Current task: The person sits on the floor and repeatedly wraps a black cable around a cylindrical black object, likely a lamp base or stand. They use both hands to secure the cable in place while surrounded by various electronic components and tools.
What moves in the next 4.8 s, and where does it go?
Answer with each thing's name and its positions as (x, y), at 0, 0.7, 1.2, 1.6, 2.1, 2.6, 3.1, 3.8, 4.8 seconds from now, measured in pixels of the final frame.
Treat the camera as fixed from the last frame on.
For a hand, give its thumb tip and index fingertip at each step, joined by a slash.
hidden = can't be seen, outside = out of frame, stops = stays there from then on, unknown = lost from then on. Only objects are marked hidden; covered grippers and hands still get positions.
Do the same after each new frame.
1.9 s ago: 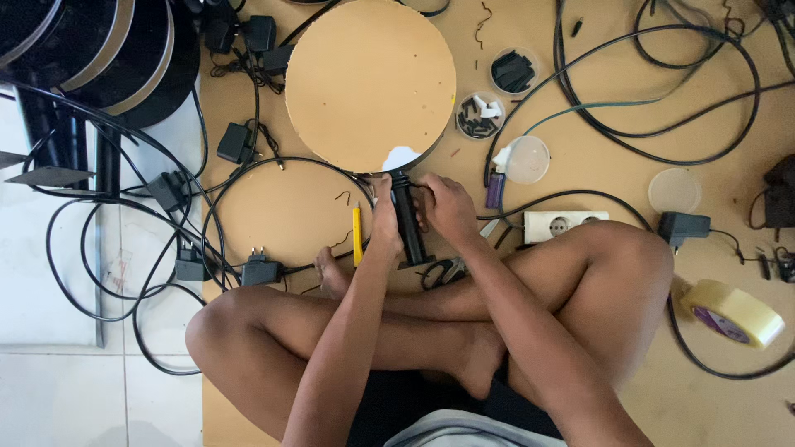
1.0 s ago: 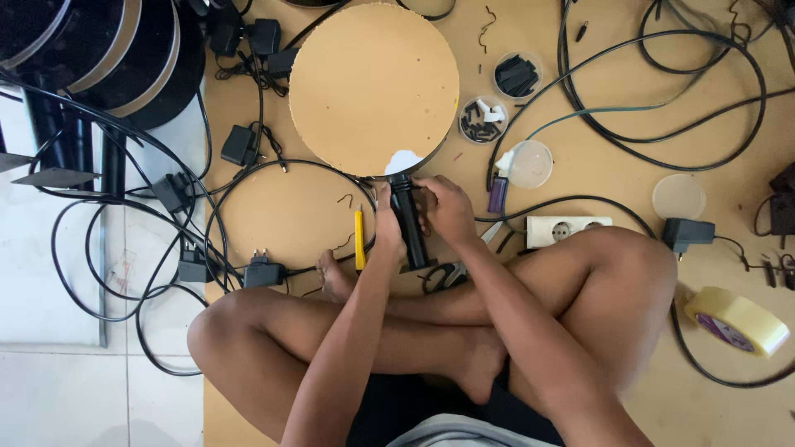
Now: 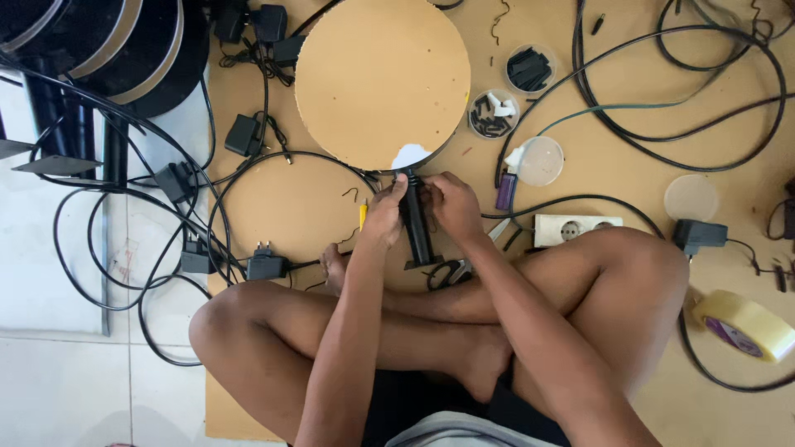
round tan-topped lamp with black stem: (386, 107) (387, 104) (389, 103) (388, 103) (394, 103) (396, 102) (393, 106) (398, 101) (404, 100)
left hand: (400, 177)/(408, 188) (418, 169)/(410, 178) (415, 170)/(402, 182) (411, 174)/(399, 184) (421, 167)/(407, 180) (396, 187)/(394, 198) (404, 185)/(397, 188) (406, 189)/(414, 182) (427, 196)/(434, 184)
right hand: (434, 183)/(425, 182) (434, 195)/(425, 180) (439, 190)/(427, 187) (438, 188)/(426, 188) (437, 184)/(431, 188) (434, 186)/(433, 182) (434, 189)/(431, 186) (420, 219)/(440, 175) (438, 215)/(450, 170)

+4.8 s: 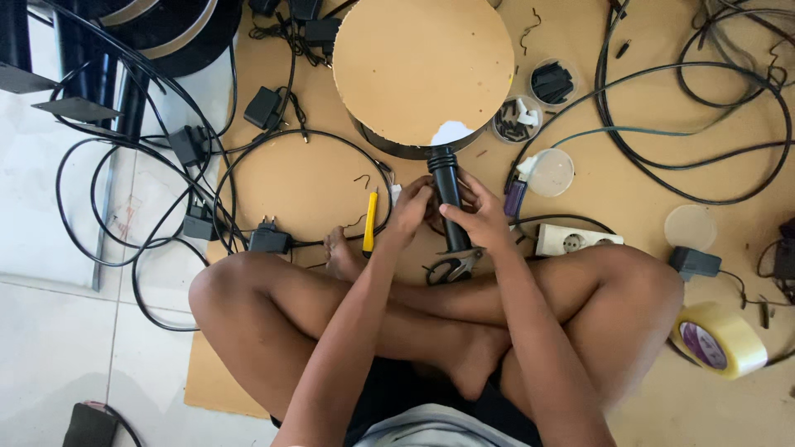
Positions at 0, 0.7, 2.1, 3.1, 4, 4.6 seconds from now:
left hand: (436, 189)/(443, 179) (443, 198)/(441, 212) (441, 197)/(434, 172) (460, 220)/(434, 175) (417, 192)/(420, 165) (418, 190)/(419, 166)
right hand: (445, 208)/(462, 167) (445, 205)/(461, 166) (441, 200)/(458, 164) (437, 205)/(453, 165) (446, 180)/(443, 173) (426, 197)/(434, 201)

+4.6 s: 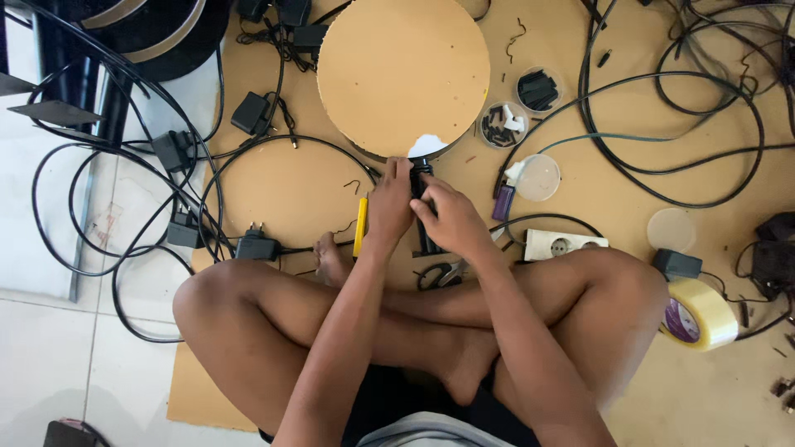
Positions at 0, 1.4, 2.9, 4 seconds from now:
left hand: (408, 194)/(409, 170) (404, 190)/(402, 168) (425, 163)/(417, 173) (407, 167)/(421, 183)
right hand: (416, 201)/(423, 205) (438, 181)/(438, 190) (433, 171)/(430, 174) (435, 177)/(442, 175)

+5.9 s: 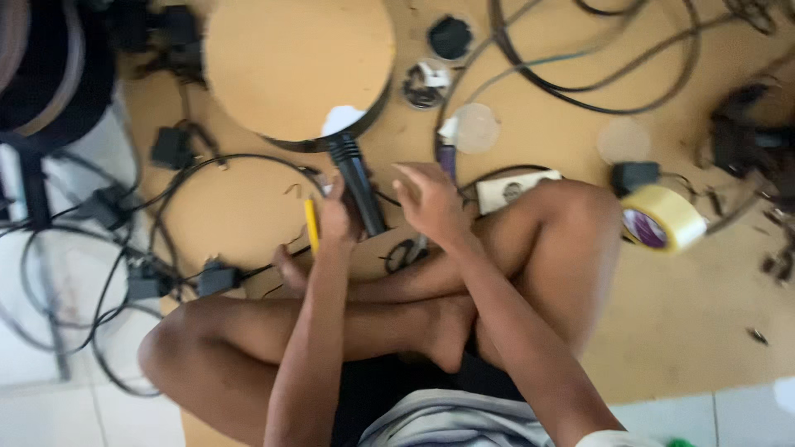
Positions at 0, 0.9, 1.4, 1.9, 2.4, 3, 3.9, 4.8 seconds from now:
black cable with power adapter: (512, 169) (518, 170) (522, 170) (548, 156) (543, 150) (515, 160) (512, 156) (502, 160)
left hand: (341, 170)/(360, 166) (338, 171)/(367, 166) (339, 170)/(362, 166) (337, 172)/(360, 166) (338, 176)/(357, 168) (334, 172)/(358, 171) (336, 163)/(354, 170) (341, 163)/(357, 186)
right hand: (395, 175)/(393, 163) (693, 241)/(699, 246) (731, 279)/(742, 253) outside outside/(784, 42) (639, 95)/(706, 56) (368, 236)/(379, 227) (379, 248)/(395, 196)

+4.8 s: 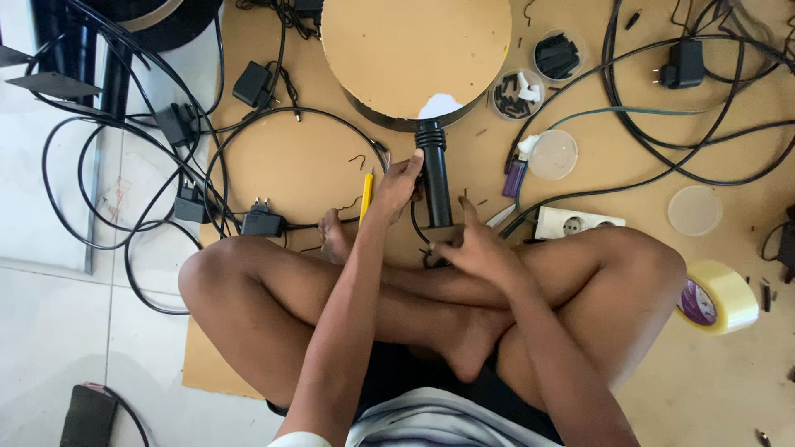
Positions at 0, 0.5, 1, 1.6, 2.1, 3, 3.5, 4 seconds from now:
left hand: (420, 149)/(425, 175) (421, 153)/(428, 176) (433, 161)/(429, 176) (419, 176)/(419, 170) (419, 159)/(419, 163) (423, 150)/(416, 142) (427, 153)/(413, 145) (400, 176)/(409, 164)
right hand: (434, 241)/(461, 196) (427, 254)/(429, 244) (424, 192)/(457, 173) (433, 192)/(450, 169) (438, 173)/(437, 163) (435, 142)/(436, 137) (436, 146)/(424, 164) (442, 149)/(431, 167)

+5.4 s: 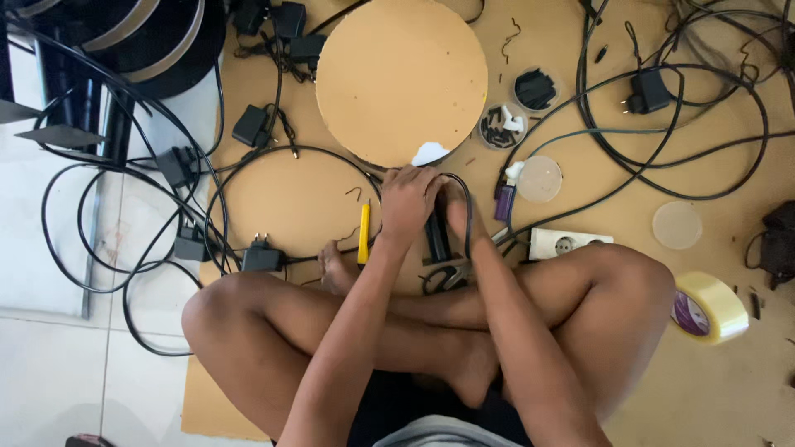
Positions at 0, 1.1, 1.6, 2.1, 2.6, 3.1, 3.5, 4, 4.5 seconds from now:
round tan-topped lamp with black stem: (405, 104) (410, 106) (416, 114) stops
left hand: (447, 176)/(438, 177) (419, 188)/(418, 197) (429, 189)/(422, 199) (419, 185)/(421, 199) (418, 195)/(412, 205) (408, 178)/(418, 196) (412, 178)/(423, 196) (421, 190)/(424, 210) (411, 199)/(398, 211)
right hand: (434, 164)/(443, 171) (468, 177)/(465, 188) (460, 191)/(453, 182) (437, 195)/(440, 195) stops

